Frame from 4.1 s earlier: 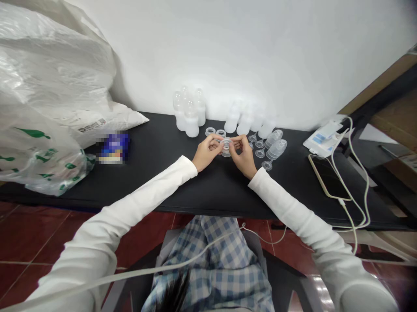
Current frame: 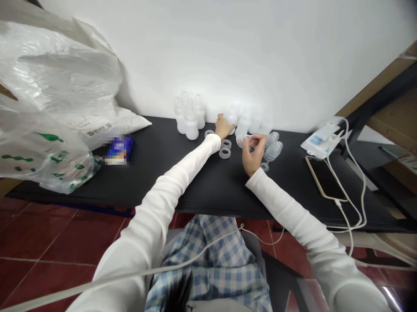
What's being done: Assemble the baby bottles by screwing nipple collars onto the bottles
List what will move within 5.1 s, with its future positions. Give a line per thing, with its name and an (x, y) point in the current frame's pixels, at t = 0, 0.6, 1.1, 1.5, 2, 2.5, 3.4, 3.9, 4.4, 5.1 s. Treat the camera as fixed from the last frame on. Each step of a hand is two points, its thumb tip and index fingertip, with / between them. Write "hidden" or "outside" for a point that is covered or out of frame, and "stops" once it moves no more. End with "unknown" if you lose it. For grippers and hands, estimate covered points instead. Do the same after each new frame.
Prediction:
clear screw collar with nipple: (242, 140) (238, 151) (234, 152) (237, 145) (229, 142) stops
frosted baby bottle body: (230, 121) (220, 140) (212, 132) (211, 137) (213, 141) stops
left hand: (233, 126)/(224, 114) (221, 147)/(221, 130) (216, 140)/(209, 126) (212, 145)/(210, 128) (213, 147)/(218, 133) (215, 151)/(217, 135) (216, 152)/(221, 138) (215, 150)/(218, 134) (212, 146)/(222, 141) (210, 144)/(220, 138)
right hand: (245, 137)/(250, 139) (248, 137)/(248, 137) (228, 149)/(234, 141) (238, 140)/(241, 135) (233, 142)/(235, 134) (232, 145)/(235, 140) (236, 140)/(236, 139) (226, 150)/(227, 137) (227, 153)/(229, 144) (225, 152)/(228, 141)

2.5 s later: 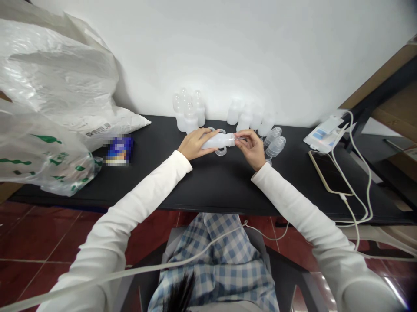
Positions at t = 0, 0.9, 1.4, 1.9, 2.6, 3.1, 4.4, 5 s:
clear screw collar with nipple: (231, 140) (233, 143) (230, 140) (232, 144) (231, 142) (233, 146) (225, 133) (227, 133)
frosted baby bottle body: (216, 141) (218, 142) (216, 140) (218, 142) (217, 140) (218, 142) (211, 132) (212, 132)
clear dome bottle cap: (280, 142) (280, 142) (280, 142) (280, 142) (280, 142) (280, 142) (277, 133) (273, 132)
left hand: (217, 149)/(218, 131) (218, 149)/(222, 135) (216, 147)/(219, 131) (214, 143)/(224, 137) (212, 141)/(222, 135) (214, 143)/(225, 138) (205, 135)/(216, 125) (208, 137)/(215, 125)
right hand: (234, 142)/(237, 137) (238, 136)/(238, 135) (228, 147)/(229, 134) (229, 149)/(231, 141) (227, 149)/(229, 138) (229, 152)/(232, 144) (271, 127)/(276, 126) (274, 124)/(268, 118)

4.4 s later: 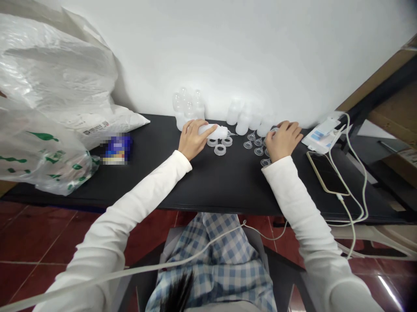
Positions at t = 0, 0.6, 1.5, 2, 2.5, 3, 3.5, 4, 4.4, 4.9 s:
clear screw collar with nipple: (225, 133) (226, 133) (236, 146) (240, 146) (224, 114) (223, 106) (216, 107) stops
frosted baby bottle body: (210, 132) (212, 132) (222, 146) (228, 145) (215, 123) (220, 117) (215, 119) stops
clear dome bottle cap: (276, 133) (272, 132) (243, 145) (245, 145) (229, 109) (225, 100) (216, 101) stops
clear silicone nipple: (248, 145) (248, 145) (248, 145) (248, 145) (248, 145) (248, 145) (248, 145) (250, 140) (251, 137) (243, 136)
left hand: (204, 135)/(216, 125) (207, 137)/(215, 125) (221, 151)/(229, 137) (222, 147)/(233, 140) (222, 127)/(214, 114) (227, 113)/(217, 101) (222, 112)/(211, 100) (218, 130)/(221, 122) (216, 143)/(222, 139) (217, 140)/(218, 132)
right hand: (270, 128)/(275, 126) (273, 124)/(267, 119) (248, 138)/(240, 140) (248, 128)/(243, 141) (250, 133)/(238, 137) (244, 135)/(235, 144) (238, 138)/(233, 147) (239, 143)/(239, 145) (244, 146)/(245, 144) (244, 140)/(241, 136)

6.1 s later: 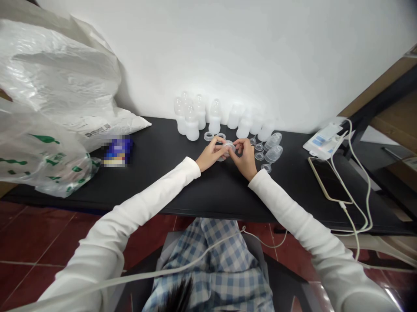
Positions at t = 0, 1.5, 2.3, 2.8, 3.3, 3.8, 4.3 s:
left hand: (230, 147)/(224, 145) (231, 148)/(228, 146) (231, 148)/(227, 147) (229, 148)/(228, 145) (229, 150)/(229, 145) (226, 147)/(224, 142) (219, 148)/(229, 142)

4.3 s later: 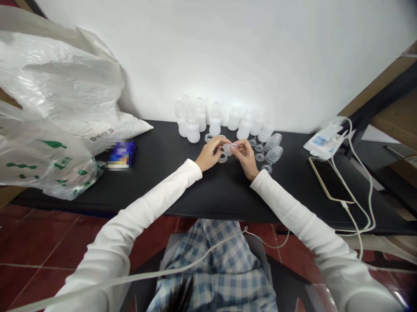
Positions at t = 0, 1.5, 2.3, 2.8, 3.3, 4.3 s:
clear silicone nipple: (229, 148) (239, 143) (236, 148) (235, 147) (233, 150) (235, 153)
frosted baby bottle body: (244, 129) (220, 144) (219, 145) (218, 147) (216, 153) (218, 150)
left hand: (220, 150)/(230, 143) (221, 150)/(226, 137) (219, 152)/(225, 141) (218, 155)/(222, 137) (217, 150)/(223, 143) (220, 158)/(226, 145)
right hand: (230, 147)/(234, 145) (236, 146)/(239, 141) (233, 151)/(232, 142) (238, 151)/(228, 150) (236, 152)/(227, 154) (226, 157)/(230, 150)

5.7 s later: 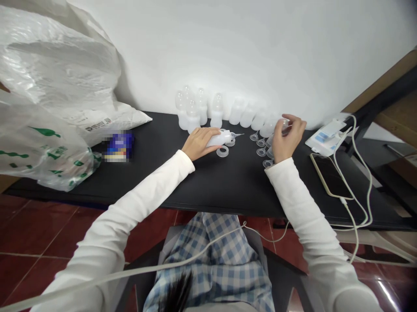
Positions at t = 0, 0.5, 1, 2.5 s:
clear dome bottle cap: (285, 126) (239, 138) (237, 138) (230, 132)
left hand: (223, 148)/(220, 133) (223, 151)/(222, 135) (224, 152)/(222, 137) (217, 142)/(210, 127)
right hand: (279, 121)/(281, 117) (238, 139)/(238, 132) (236, 141)/(238, 136) (246, 131)/(234, 136)

